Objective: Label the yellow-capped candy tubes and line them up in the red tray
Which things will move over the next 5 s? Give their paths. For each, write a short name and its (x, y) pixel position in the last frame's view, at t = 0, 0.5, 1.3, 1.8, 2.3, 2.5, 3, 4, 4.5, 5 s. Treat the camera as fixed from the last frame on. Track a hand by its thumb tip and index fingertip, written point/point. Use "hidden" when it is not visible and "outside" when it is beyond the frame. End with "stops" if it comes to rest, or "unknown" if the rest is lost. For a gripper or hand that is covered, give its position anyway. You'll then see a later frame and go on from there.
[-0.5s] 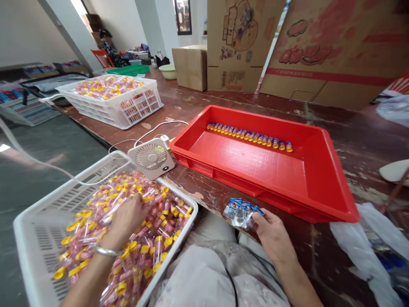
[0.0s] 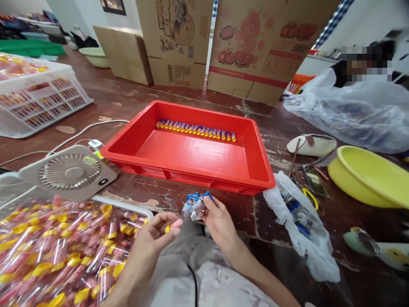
yellow-capped candy tube: (174, 226) (184, 225) (185, 218) (189, 216) (185, 216) (184, 215) (183, 214) (233, 139) (237, 137) (237, 138)
blue label sleeve: (201, 203) (200, 206) (194, 207) (198, 207) (193, 207) (191, 208) (189, 207) (235, 134) stops
left hand: (183, 228)/(177, 219) (190, 226)/(184, 220) (181, 226)/(186, 211) (183, 223)/(185, 213) (181, 222)/(183, 211) (179, 222)/(179, 215) (179, 220)/(177, 216) unknown
right hand: (205, 197)/(204, 200) (198, 206)/(196, 206) (191, 220)/(185, 208) (187, 215)/(183, 210) (187, 216)/(183, 212) (182, 220)/(179, 218) (179, 219)/(176, 214) (227, 144)/(230, 139) (235, 133)/(239, 131) (227, 130)/(229, 133)

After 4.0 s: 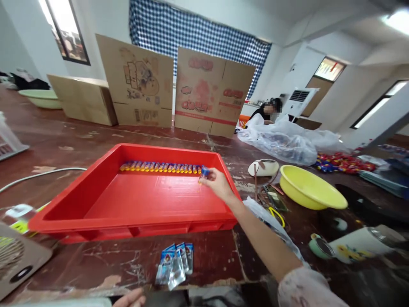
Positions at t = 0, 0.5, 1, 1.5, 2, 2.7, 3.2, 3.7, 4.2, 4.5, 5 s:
yellow-capped candy tube: hidden hidden hidden hidden hidden hidden hidden hidden outside (147, 304) (151, 294)
blue label sleeve: hidden hidden hidden hidden hidden (185, 253) (181, 259) (177, 262) (172, 257) (168, 264) (160, 270)
right hand: (198, 183)/(201, 177) (204, 167)/(208, 165) (197, 168)/(199, 171) (171, 253)/(180, 254) (178, 248)/(179, 254) (184, 246)/(183, 248) (177, 263)/(177, 256) (170, 265)/(170, 266) (172, 253)/(171, 254) (170, 255)/(169, 256) (149, 289)/(147, 281)

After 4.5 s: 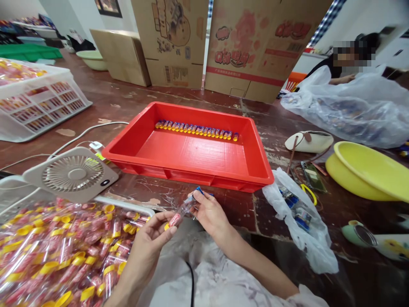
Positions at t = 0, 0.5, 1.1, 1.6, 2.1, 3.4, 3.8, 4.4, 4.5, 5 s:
yellow-capped candy tube: (177, 218) (180, 214) (179, 211) (179, 212) (178, 210) (238, 136) stops
blue label sleeve: (192, 199) (187, 201) (185, 201) (185, 203) (183, 204) hidden (239, 136) stops
left hand: (177, 225)/(173, 214) (179, 222)/(174, 212) (174, 219)/(174, 211) (171, 220)/(172, 213) (170, 217)/(170, 214) unknown
right hand: (194, 192)/(194, 194) (178, 208)/(177, 204) (180, 212)/(177, 201) (177, 211)/(178, 204) (174, 213)/(176, 206) (233, 129)/(237, 127) (235, 125)/(236, 126) (196, 203)/(199, 197) (195, 204)/(198, 198) (188, 210)/(192, 209)

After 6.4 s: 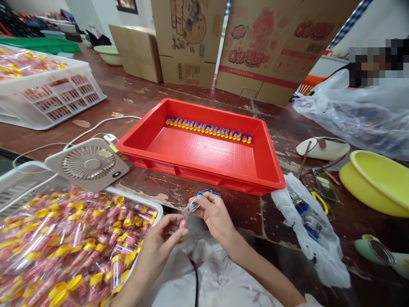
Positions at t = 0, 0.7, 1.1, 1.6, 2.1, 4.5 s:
yellow-capped candy tube: (183, 222) (184, 214) (181, 214) (183, 215) (181, 214) (249, 132)
blue label sleeve: (194, 205) (191, 203) (190, 203) (193, 206) (189, 205) (249, 130)
left hand: (187, 228)/(186, 221) (183, 231)/(182, 209) (176, 220)/(178, 210) (176, 220)/(175, 213) (176, 222)/(176, 214) (192, 211)/(190, 207)
right hand: (197, 197)/(198, 201) (183, 211)/(181, 210) (183, 215)/(180, 204) (181, 213)/(181, 205) (177, 217)/(179, 203) (244, 125)/(249, 127)

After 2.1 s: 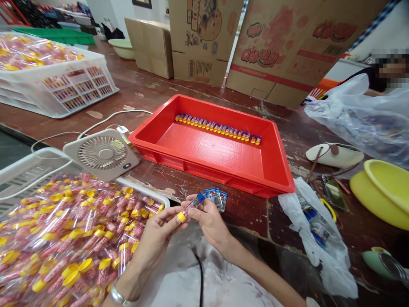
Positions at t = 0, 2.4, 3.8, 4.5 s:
stack of blue label sleeves: (217, 200) (217, 200) (206, 202) (202, 202)
yellow-capped candy tube: (190, 209) (259, 133) hidden hidden
blue label sleeve: (198, 200) (260, 130) hidden hidden
left hand: (186, 216)/(185, 209) (199, 207)/(197, 202) (195, 211)/(202, 199) (216, 217)/(212, 214)
right hand: (187, 211)/(189, 198) (255, 125)/(261, 127) (218, 190)/(213, 192) (203, 194)/(205, 195)

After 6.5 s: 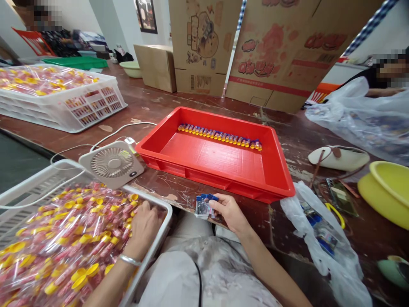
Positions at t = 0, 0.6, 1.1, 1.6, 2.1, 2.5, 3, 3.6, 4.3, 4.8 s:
yellow-capped candy tube: hidden hidden (170, 211) (189, 211) (194, 203) (193, 199) (189, 196) (191, 190) (259, 144) (257, 142)
blue label sleeve: (212, 203) (206, 204) (203, 195) (205, 194) (200, 193) (199, 191) (194, 190) (196, 184) (240, 153) (258, 140)
left hand: (160, 210)/(157, 215) (156, 219)/(164, 220) (172, 221)/(167, 212) (188, 222)/(184, 214) (195, 217)/(189, 202) (190, 207)/(188, 201) (186, 203)/(183, 200) (185, 205)/(180, 195) unknown
right hand: (208, 202)/(209, 205) (205, 204)/(204, 205) (204, 193)/(204, 194) (208, 192)/(209, 193) (195, 202)/(189, 199) (193, 201)/(191, 200) (188, 199)/(185, 198) (192, 188)/(190, 187) (255, 134)/(260, 132) (251, 133)/(256, 135)

